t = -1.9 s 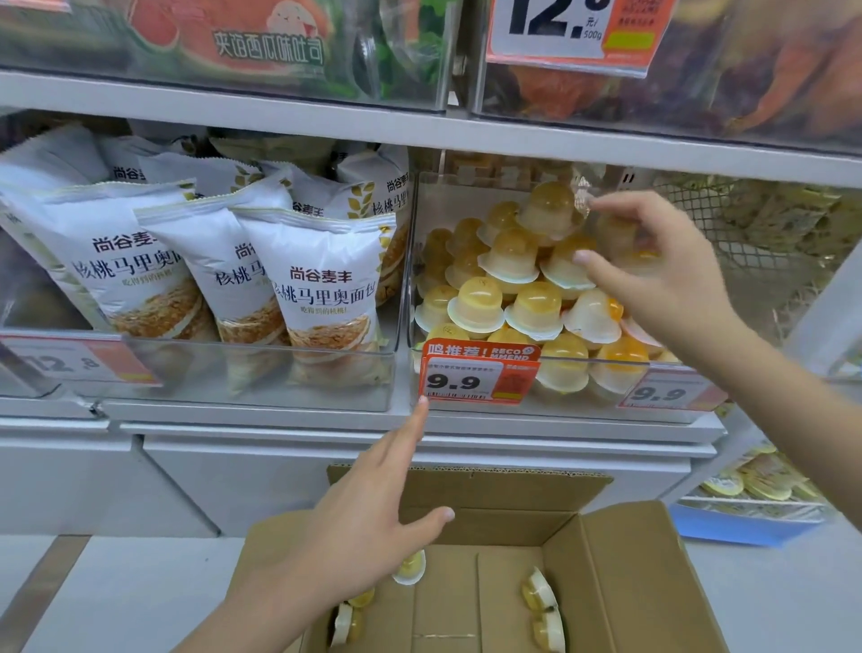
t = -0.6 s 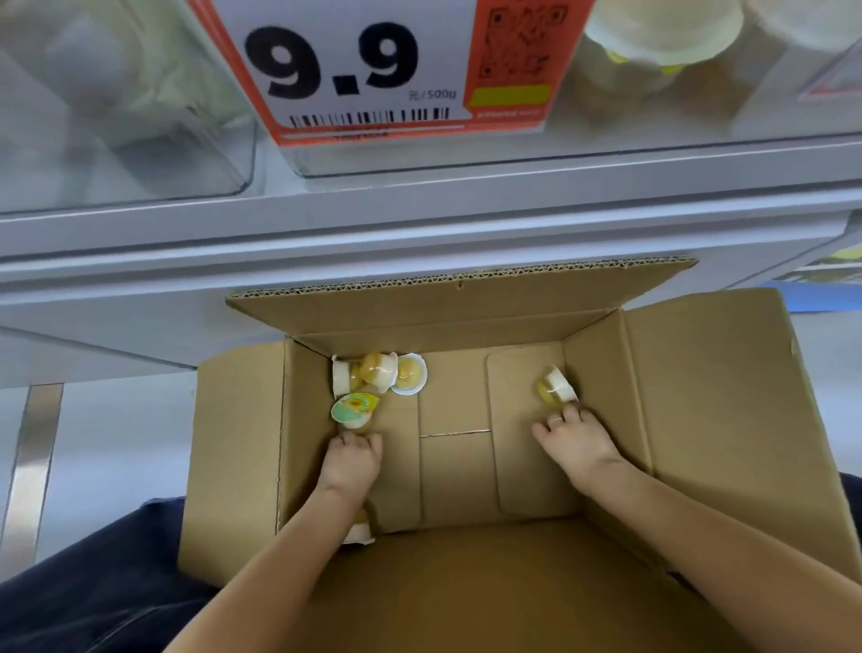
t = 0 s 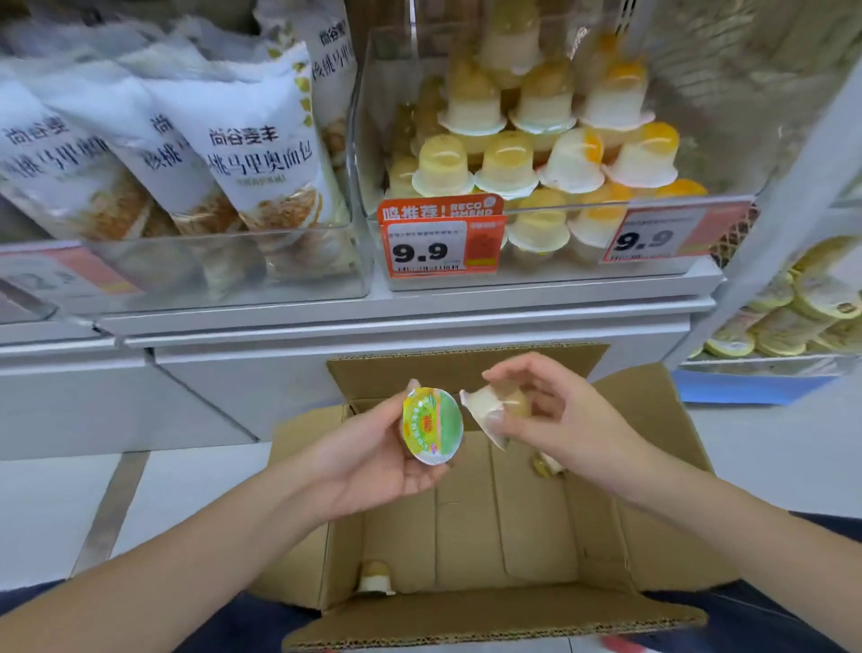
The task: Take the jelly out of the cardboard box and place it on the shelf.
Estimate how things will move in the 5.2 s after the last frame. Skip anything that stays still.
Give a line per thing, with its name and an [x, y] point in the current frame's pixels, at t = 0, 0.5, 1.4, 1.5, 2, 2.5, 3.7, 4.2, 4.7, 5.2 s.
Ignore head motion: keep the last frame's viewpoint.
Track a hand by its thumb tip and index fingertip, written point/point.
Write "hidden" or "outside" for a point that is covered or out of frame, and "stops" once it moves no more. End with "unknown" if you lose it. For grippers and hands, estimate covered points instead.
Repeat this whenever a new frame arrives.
yellow jelly cup: [496, 408] [464, 429] [623, 186] [675, 58] outside [585, 19] hidden hidden hidden [585, 33]
yellow jelly cup: [428, 424] [405, 431] [550, 179] [604, 51] hidden hidden hidden hidden hidden hidden
yellow jelly cup: [545, 464] [545, 464] [545, 464] [545, 464] [545, 464] [545, 464] hidden hidden [493, 429] [445, 335]
yellow jelly cup: [405, 439] [405, 439] [405, 439] [405, 439] [405, 439] [405, 439] [405, 439] [412, 430] [421, 419] [412, 382]
left hand: [424, 381]/[462, 410] [451, 454]/[466, 413] [434, 382]/[433, 390] [418, 385]/[426, 386] [421, 406]/[433, 402] [432, 423]/[449, 410] [396, 481]/[414, 456] [381, 478]/[395, 453] [431, 439]/[421, 406] [438, 378]/[453, 352]
right hand: [483, 425]/[481, 382] [442, 468]/[431, 385] [564, 233]/[585, 169] [615, 99]/[650, 48] [565, 23]/outside [562, 80]/outside [560, 462]/[523, 450] [553, 471]/[527, 449] [494, 411]/[491, 417] [438, 357]/[430, 293]

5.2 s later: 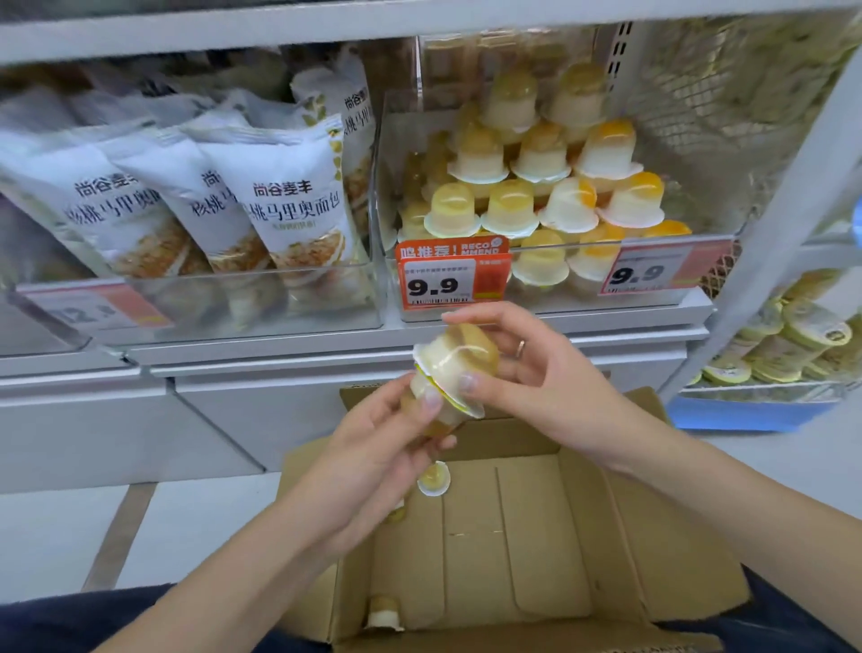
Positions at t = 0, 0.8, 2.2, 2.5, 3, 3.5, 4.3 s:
yellow jelly cup: [461, 361] [461, 397] [455, 198] [447, 198] [451, 207] stops
yellow jelly cup: [431, 404] [425, 429] hidden hidden hidden hidden hidden
left hand: [457, 400]/[467, 377] [449, 402]/[479, 404] [441, 425]/[434, 409] [440, 424]/[436, 410] [442, 430]/[437, 414] [441, 436]/[436, 417] [411, 480]/[401, 459]
right hand: [455, 381]/[446, 323] [456, 456]/[431, 372] [417, 221]/[439, 190] [410, 230]/[425, 207] [436, 236]/[445, 190] [433, 228]/[442, 162] [473, 399]/[463, 373]

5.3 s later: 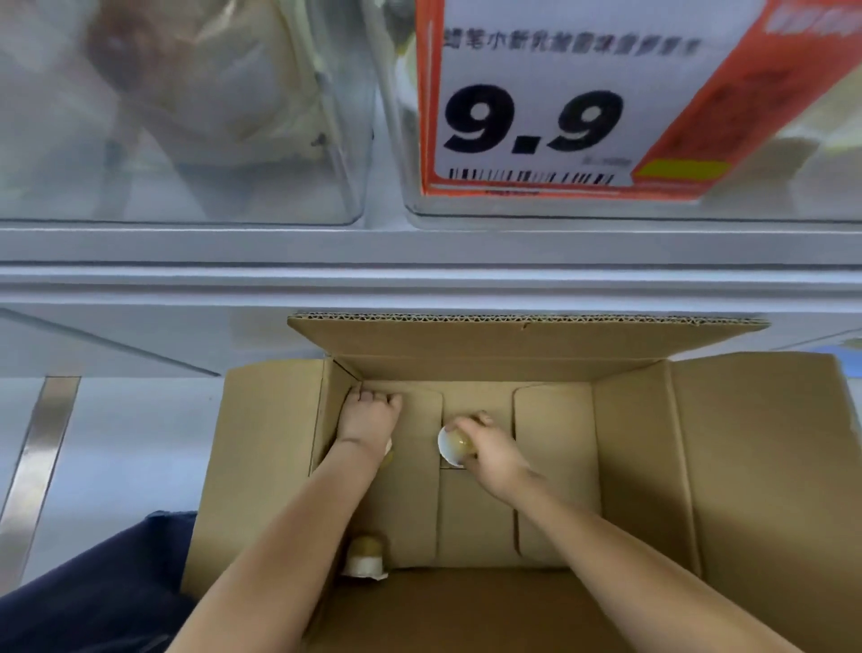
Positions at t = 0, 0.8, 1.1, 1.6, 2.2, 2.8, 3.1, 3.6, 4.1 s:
yellow jelly cup: [457, 444] outside outside outside hidden hidden hidden hidden hidden
left hand: [372, 430]/[387, 391] outside/[622, 530] outside/[596, 551] unknown
right hand: [468, 460]/[444, 431] outside/[560, 547] outside/[519, 506] outside/[507, 542] unknown

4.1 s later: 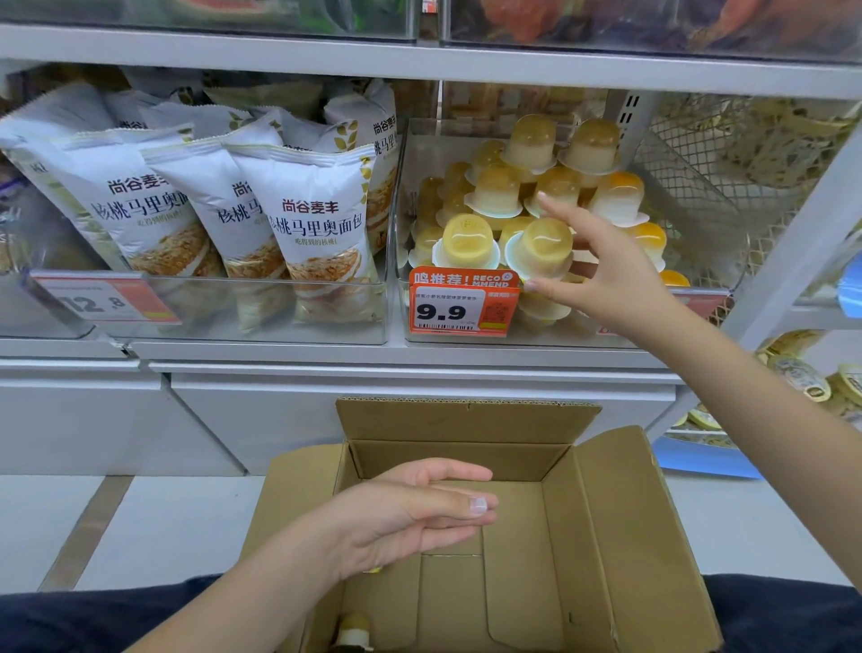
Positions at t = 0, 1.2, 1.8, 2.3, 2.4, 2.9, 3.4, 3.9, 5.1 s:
yellow jelly cup: [368, 557] [368, 557] [367, 539] [431, 514] [439, 512] [466, 500] [488, 495] [494, 496] [608, 249]
yellow jelly cup: [353, 631] hidden hidden [396, 572] [402, 541] [439, 530] [460, 529] [455, 509] hidden
left hand: [487, 513]/[495, 479] [360, 624]/[370, 599] [361, 644]/[370, 603] [394, 552]/[390, 546] [400, 524]/[403, 523] [454, 500]/[478, 493] [477, 502]/[500, 483] [488, 507]/[499, 479] [431, 453]/[441, 425]
right hand: [522, 284]/[535, 194] [427, 546]/[403, 514] [367, 561]/[368, 522] [425, 542]/[429, 504] [439, 540]/[439, 495] [469, 529]/[442, 465] [473, 542]/[455, 461] [473, 535]/[454, 458] [580, 286]/[594, 221]

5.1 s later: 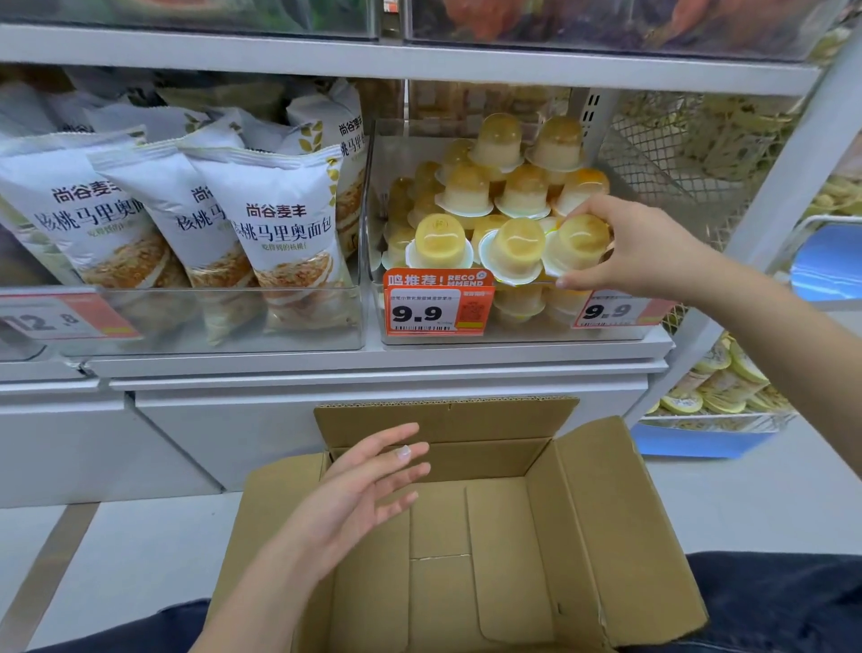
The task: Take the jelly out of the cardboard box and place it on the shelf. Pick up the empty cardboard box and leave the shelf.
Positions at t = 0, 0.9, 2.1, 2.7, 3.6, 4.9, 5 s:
left hand: [413, 456]/[423, 427] [422, 462]/[430, 435] [425, 467]/[433, 442] [428, 470]/[433, 444] [429, 473]/[432, 445] [290, 608]/[239, 596] [287, 605]/[233, 598]
right hand: [553, 281]/[563, 217] [548, 277]/[559, 213] [545, 270]/[557, 205] [541, 264]/[566, 211] [552, 261]/[586, 196] [621, 523]/[620, 482] [622, 518]/[617, 484]

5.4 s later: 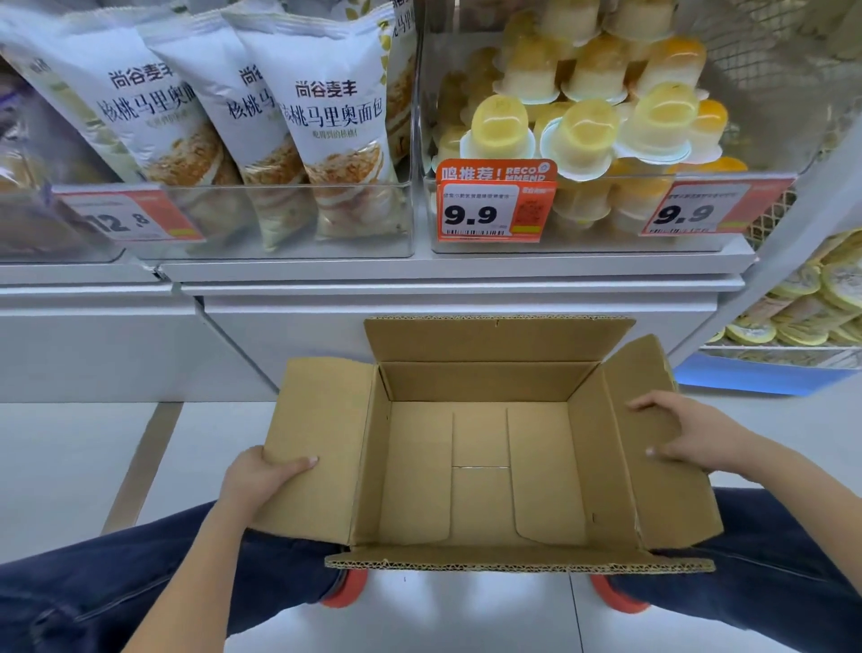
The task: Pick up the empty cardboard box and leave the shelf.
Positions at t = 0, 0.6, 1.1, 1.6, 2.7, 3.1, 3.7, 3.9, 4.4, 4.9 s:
cardboard box: [482, 458] [551, 486] [789, 593] outside outside outside outside hidden hidden hidden
left hand: [317, 456]/[288, 460] [401, 424]/[395, 401] [562, 452]/[588, 387] [822, 433]/outside outside outside outside outside outside outside
right hand: [645, 450]/[629, 409] [753, 481]/[701, 422] outside outside outside outside unknown

